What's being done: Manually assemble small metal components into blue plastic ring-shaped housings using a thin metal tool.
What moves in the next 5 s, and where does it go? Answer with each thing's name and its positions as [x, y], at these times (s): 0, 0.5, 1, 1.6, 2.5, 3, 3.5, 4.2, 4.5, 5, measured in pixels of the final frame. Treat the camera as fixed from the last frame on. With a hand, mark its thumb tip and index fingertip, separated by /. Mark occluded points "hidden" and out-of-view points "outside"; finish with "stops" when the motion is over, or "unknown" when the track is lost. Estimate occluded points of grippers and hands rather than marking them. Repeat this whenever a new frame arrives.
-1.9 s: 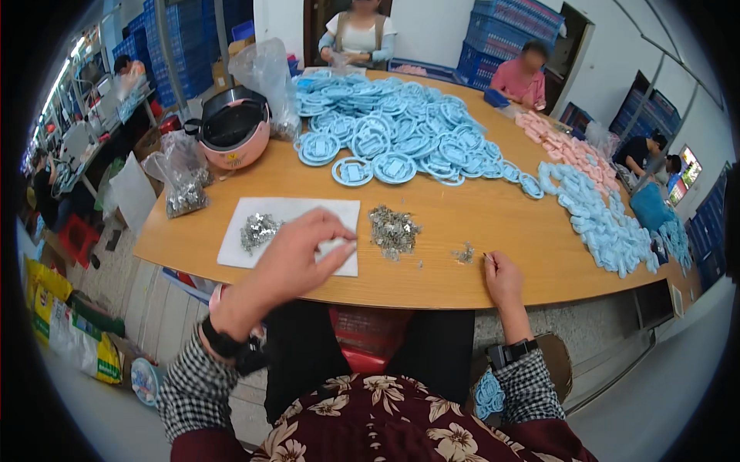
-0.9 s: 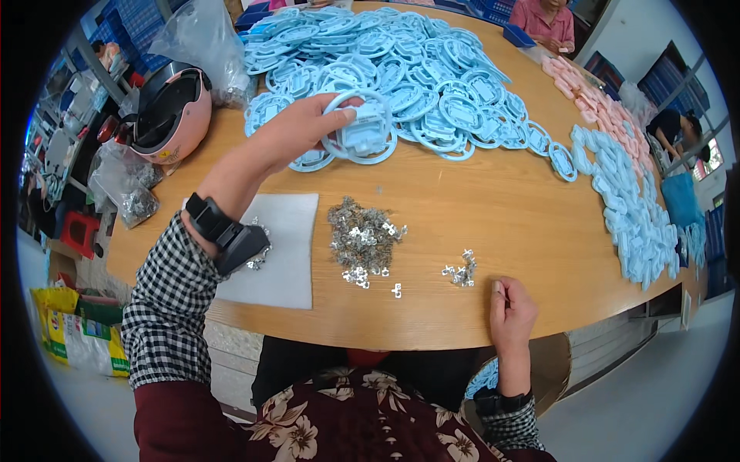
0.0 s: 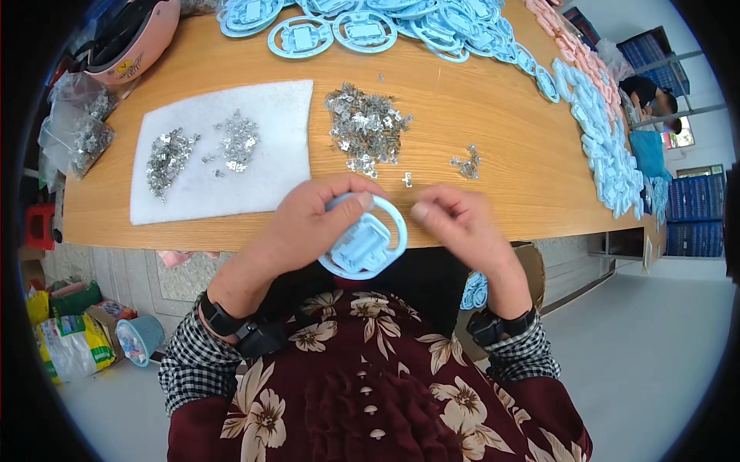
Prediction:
blue plastic ring housing: [362, 236] [362, 218] [381, 224] [370, 222] [370, 222] [368, 223] [369, 223] [369, 222] [369, 223] [399, 221]
thin metal tool: [464, 198] [448, 185] [452, 196] [439, 198] [435, 211] [424, 228] [413, 245] [398, 219] [417, 221] hidden
small metal clip: [407, 179] [410, 172] [403, 189] [384, 181] [395, 199] hidden hidden hidden hidden hidden
left hand: [367, 202]/[379, 202] [359, 175]/[374, 177] [394, 182]/[391, 188] [372, 179]/[371, 183] [367, 180]/[375, 180] [373, 188]/[373, 183] [377, 181]/[373, 179] [368, 176]/[373, 178] [368, 178]/[376, 180] [342, 173]/[352, 170]
right hand: [419, 209]/[418, 208] [417, 184]/[420, 177] [413, 199]/[417, 192] [407, 208]/[411, 205] [405, 209]/[411, 204] [397, 219]/[404, 214] [406, 235]/[398, 207] [397, 216]/[405, 209] [407, 222]/[409, 212] [397, 215]/[403, 191]

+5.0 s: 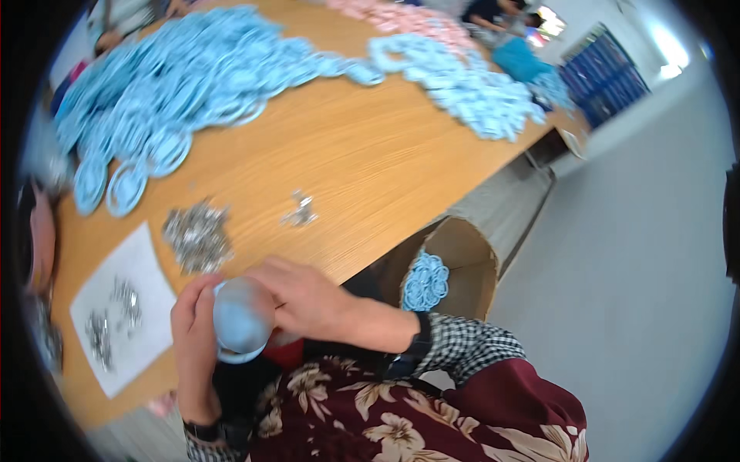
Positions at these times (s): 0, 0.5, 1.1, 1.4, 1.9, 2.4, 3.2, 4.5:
blue plastic ring housing: [242, 319] [249, 304] [263, 311] [263, 302] [214, 311] [206, 309] [207, 351] [202, 358]
thin metal tool: hidden hidden [292, 253] [290, 241] [274, 295] [265, 368] hidden [320, 152]
left hand: [205, 288]/[214, 279] [206, 273]/[218, 256] [239, 299]/[242, 261] [231, 299]/[235, 261] [202, 298]/[218, 262] [195, 298]/[223, 260] [182, 328]/[196, 317] [177, 330]/[191, 330]
right hand: [254, 305]/[247, 281] [253, 273]/[245, 282] [262, 274]/[257, 289] [270, 267]/[263, 280] [254, 302]/[231, 280] [247, 367]/[210, 331] [220, 254]/[236, 266] [310, 170]/[315, 165]

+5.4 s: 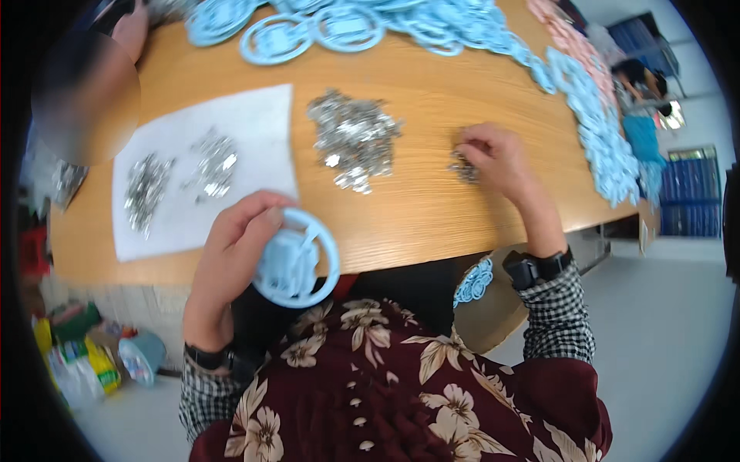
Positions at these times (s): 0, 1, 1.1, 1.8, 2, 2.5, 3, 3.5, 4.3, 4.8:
blue plastic ring housing: [294, 258] [311, 243] [310, 243] [329, 266] [340, 263] [333, 262] [339, 250] [340, 249] [357, 250] [317, 223]
thin metal tool: hidden hidden hidden [420, 203] [423, 204] [415, 170] [403, 223] [361, 252] [423, 197] [424, 191]
small metal clip: hidden hidden hidden [363, 201] [361, 201] [368, 208] [356, 218] hidden hidden hidden
left hand: [279, 210]/[296, 210] [288, 199]/[306, 198] [288, 199]/[306, 199] [338, 210]/[347, 221] [363, 218]/[360, 221] [360, 220]/[354, 226] [327, 196]/[344, 196] [327, 198]/[343, 197] [338, 228]/[350, 191] [319, 203]/[354, 199]
right hand: [469, 147]/[469, 139] [415, 177]/[416, 164] [402, 184]/[402, 170] [376, 210]/[377, 194] [376, 209]/[377, 192] [380, 204]/[381, 201] [367, 224]/[368, 213] [366, 233]/[360, 224] [383, 212]/[373, 227] [367, 209]/[362, 186]

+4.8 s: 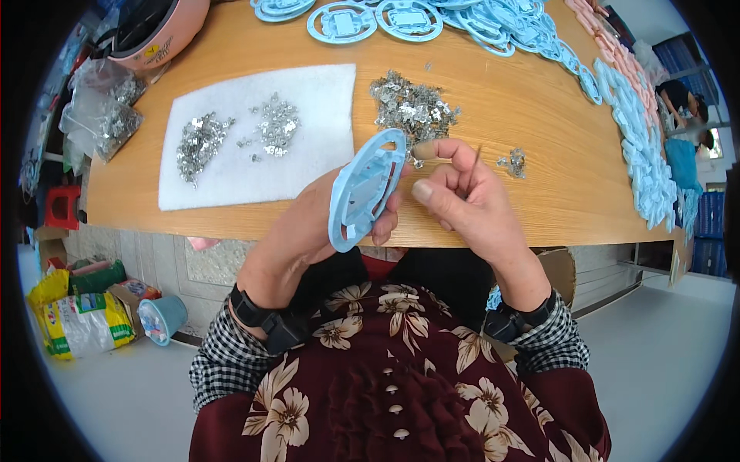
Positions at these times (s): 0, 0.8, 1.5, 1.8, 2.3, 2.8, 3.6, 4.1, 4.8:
blue plastic ring housing: [368, 189] [395, 190] [337, 209] [335, 219] [326, 220] [333, 227] [331, 225] [334, 216] [340, 219]
thin metal tool: [473, 170] [509, 148] [361, 111] [309, 106] [344, 107] [334, 104] [352, 113] [391, 126] [350, 193]
small metal clip: hidden hidden hidden hidden [326, 129] [322, 124] [331, 137] [348, 159] hidden
left hand: [373, 168]/[405, 172] [380, 157]/[410, 165] [317, 166]/[338, 150] [319, 178]/[341, 171] [311, 161]/[333, 167] [329, 176]/[342, 177] [320, 165]/[337, 171] [314, 165]/[334, 163] [319, 167]/[338, 162]
right hand: [418, 180]/[415, 161] [474, 154]/[454, 155] [396, 140]/[394, 127] [313, 122]/[310, 111] [334, 130]/[343, 122] [335, 120]/[338, 114] [341, 140]/[346, 130] [352, 162]/[364, 159] [348, 196]/[353, 189]

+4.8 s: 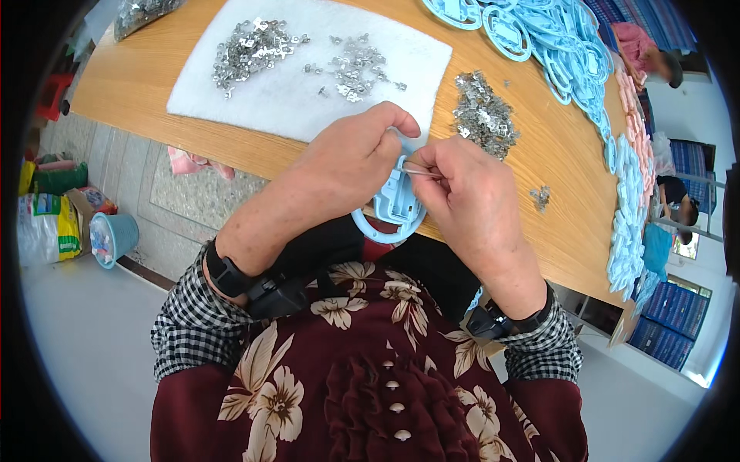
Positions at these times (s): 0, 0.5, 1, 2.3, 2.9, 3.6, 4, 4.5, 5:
blue plastic ring housing: [391, 193] [391, 191] [393, 192] [399, 185] [443, 190] [448, 181] [472, 202] [504, 240] [526, 256]
thin metal tool: [421, 172] [419, 169] [417, 166] [482, 167] [528, 168] [515, 170] [543, 195] [551, 242] [556, 262]
left hand: [393, 132]/[406, 134] [390, 130]/[403, 134] [389, 131]/[402, 134] [390, 124]/[411, 129] [461, 191]/[473, 162] [462, 152]/[490, 147] [478, 176]/[491, 184] [521, 257]/[519, 185] [536, 264]/[545, 223]
right hand: [417, 175]/[427, 170] [426, 206]/[419, 166] [447, 192]/[435, 170] [468, 187]/[471, 158] [521, 194]/[502, 175] [514, 186]/[489, 196] [524, 210]/[500, 218] [533, 249]/[520, 254] [542, 268]/[531, 269]

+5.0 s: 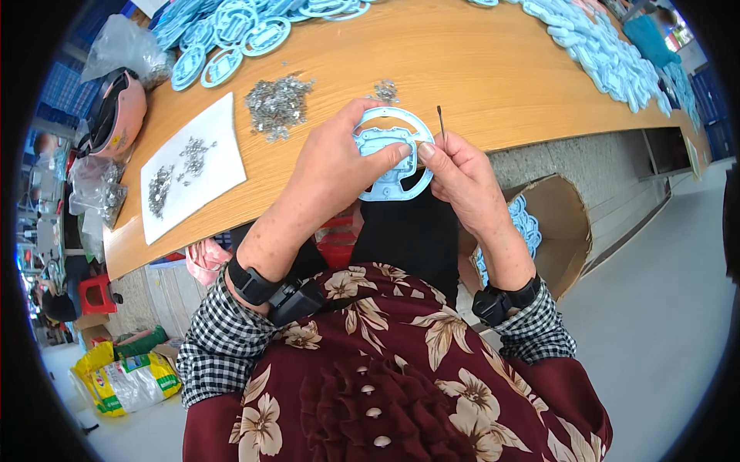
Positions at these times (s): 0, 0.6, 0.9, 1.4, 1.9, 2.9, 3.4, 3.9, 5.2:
blue plastic ring housing: [388, 154] [513, 193] hidden hidden hidden hidden hidden hidden hidden
blue plastic ring housing: [266, 36] [266, 36] [266, 36] [273, 28] [357, 85] [323, 179] [326, 172] [326, 166] [294, 160]
thin metal tool: [442, 127] [503, 125] [528, 125] [562, 127] hidden hidden hidden [460, 21] [339, 67]
left hand: [403, 150]/[382, 110] [417, 111]/[404, 92] [327, 66]/[314, 63] [271, 38]/[281, 24] [322, 80]/[339, 80] [305, 155]/[315, 158] [309, 145]/[319, 150] [314, 141]/[329, 139] [292, 120]/[314, 127]
right hand: [423, 147]/[423, 159] [540, 192]/[526, 186] [594, 231]/[584, 231] [548, 122]/[535, 127] [457, 101]/[448, 87] outside outside [456, 29]/[462, 34] [322, 93]/[321, 85]

